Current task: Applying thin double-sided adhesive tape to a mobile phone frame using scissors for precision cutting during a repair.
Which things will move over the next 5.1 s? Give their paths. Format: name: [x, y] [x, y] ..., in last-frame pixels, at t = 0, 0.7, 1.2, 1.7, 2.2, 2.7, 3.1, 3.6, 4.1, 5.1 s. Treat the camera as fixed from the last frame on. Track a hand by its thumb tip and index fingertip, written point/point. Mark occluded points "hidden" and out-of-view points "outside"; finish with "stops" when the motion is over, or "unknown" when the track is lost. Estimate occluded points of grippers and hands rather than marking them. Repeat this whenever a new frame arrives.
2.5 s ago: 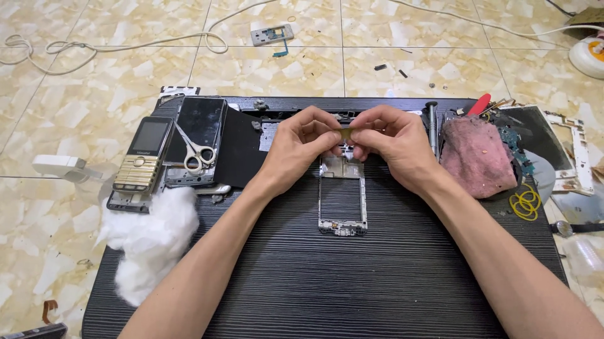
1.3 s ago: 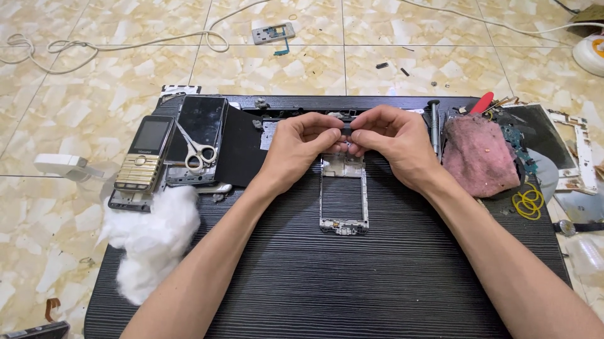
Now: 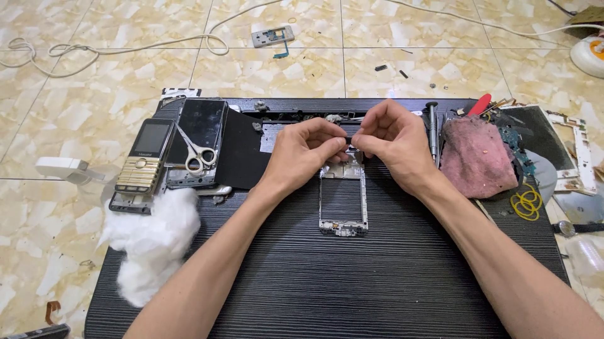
small white-handled scissors: [195, 153] [195, 153] [195, 153] [189, 154] [294, 130] [322, 128] [344, 134] [344, 154] stops
small black adhesive tape piece: [348, 140] [345, 140] [315, 115] [307, 117] [279, 109] [310, 114] [302, 116] [321, 111] stops
left hand: [341, 143]/[345, 136] [339, 146]/[343, 139] [311, 129]/[312, 108] [302, 126]/[307, 117] [278, 114]/[280, 110] [308, 118]/[306, 113] [301, 119]/[300, 115] [319, 114]/[319, 109] stops
right hand: [357, 140]/[363, 126] [354, 140]/[357, 135] [264, 161]/[258, 163] [202, 175]/[199, 171] [299, 160]/[298, 151] [317, 152]/[316, 143] [338, 151]/[353, 103] [348, 172]/[342, 135] stops

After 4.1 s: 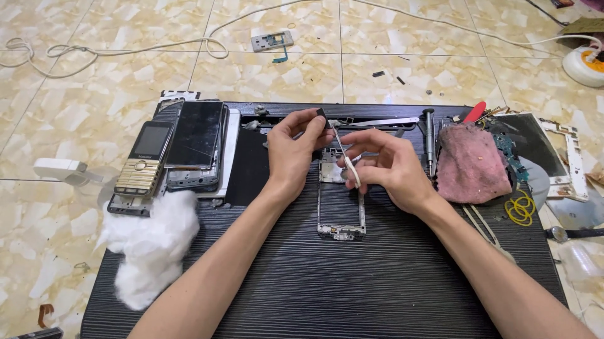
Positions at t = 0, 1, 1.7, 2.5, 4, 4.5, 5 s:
small black adhesive tape piece: [322, 116] [321, 115] [321, 115] [322, 115] [330, 126] stops
left hand: [320, 119]/[320, 112] [319, 119]/[318, 112] [319, 120]/[318, 111] [319, 119]/[319, 111] [324, 118]/[329, 118] stops

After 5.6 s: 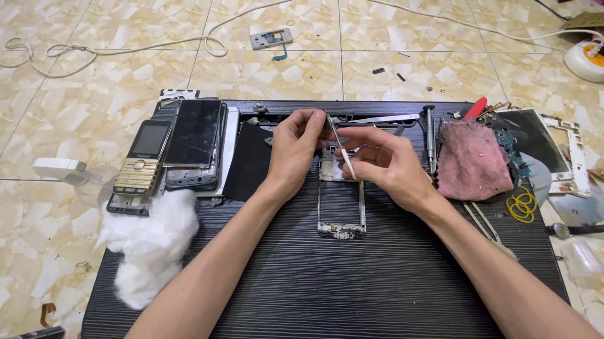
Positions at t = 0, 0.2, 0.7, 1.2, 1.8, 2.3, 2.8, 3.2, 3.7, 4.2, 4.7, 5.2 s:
small black adhesive tape piece: [327, 121] [325, 120] [320, 114] [319, 110] [321, 111] [327, 122] [323, 119] [322, 117] [326, 120] [327, 122] [330, 125] [332, 126]
left hand: [320, 113]/[329, 118] [318, 112]/[325, 116] [314, 110]/[318, 109] [322, 116]/[320, 109] [324, 119]/[320, 110] [322, 115]/[327, 117] [319, 113]/[324, 116] [318, 113]/[322, 113] [323, 115]/[325, 113] [321, 115]/[325, 115] [325, 118]/[330, 118] [328, 119]/[333, 120]

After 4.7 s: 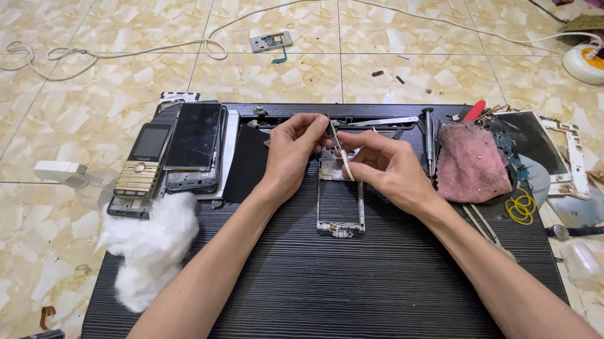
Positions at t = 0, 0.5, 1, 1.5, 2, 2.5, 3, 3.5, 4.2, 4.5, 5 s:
small white-handled scissors: [342, 151] [344, 149] [367, 143] [366, 144] [365, 139] [360, 147] [349, 143] [349, 143] hidden hidden hidden
metal phone frame: [341, 190] [341, 190] [352, 183] [335, 193] [335, 193] [335, 193] [339, 196] [333, 194] [333, 192] [333, 192] [334, 177]
small black adhesive tape piece: [329, 126] [332, 128] [333, 127] [333, 129] [333, 130] [338, 136] [348, 128] [342, 136] [342, 139] stops
left hand: [324, 120]/[329, 120] [328, 121]/[332, 122] [327, 121]/[329, 113] [326, 123]/[325, 113] [326, 126]/[328, 116] [331, 131]/[332, 124] [339, 167]/[328, 119] [337, 168]/[324, 155] [340, 173]/[315, 147] [344, 175]/[314, 151] [337, 148]/[312, 124]
right hand: [349, 170]/[342, 135] [346, 167]/[342, 132] [373, 150]/[363, 125] [375, 156]/[364, 128] [386, 153]/[363, 141] [356, 146]/[350, 122] [357, 136]/[352, 125] [358, 140]/[344, 135] [350, 147]/[339, 144] [347, 150]/[336, 146] [356, 144]/[346, 138]

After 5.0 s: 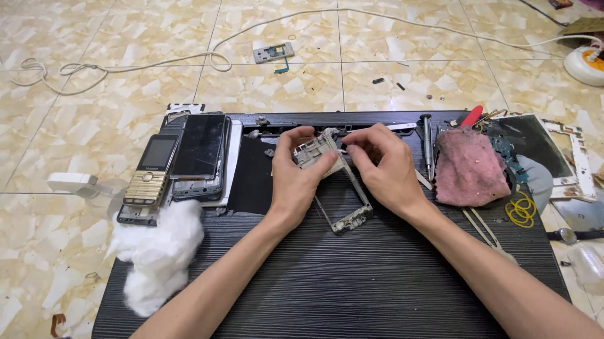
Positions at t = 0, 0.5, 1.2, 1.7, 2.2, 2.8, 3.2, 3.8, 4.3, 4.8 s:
metal phone frame: [333, 181] [323, 177] stops
left hand: [335, 153]/[312, 130] [335, 148]/[324, 128] [337, 151]/[328, 128] [333, 150]/[328, 130] [332, 152]/[326, 134] [329, 154]/[327, 137] [329, 155]/[327, 137] [323, 146]/[324, 134] stops

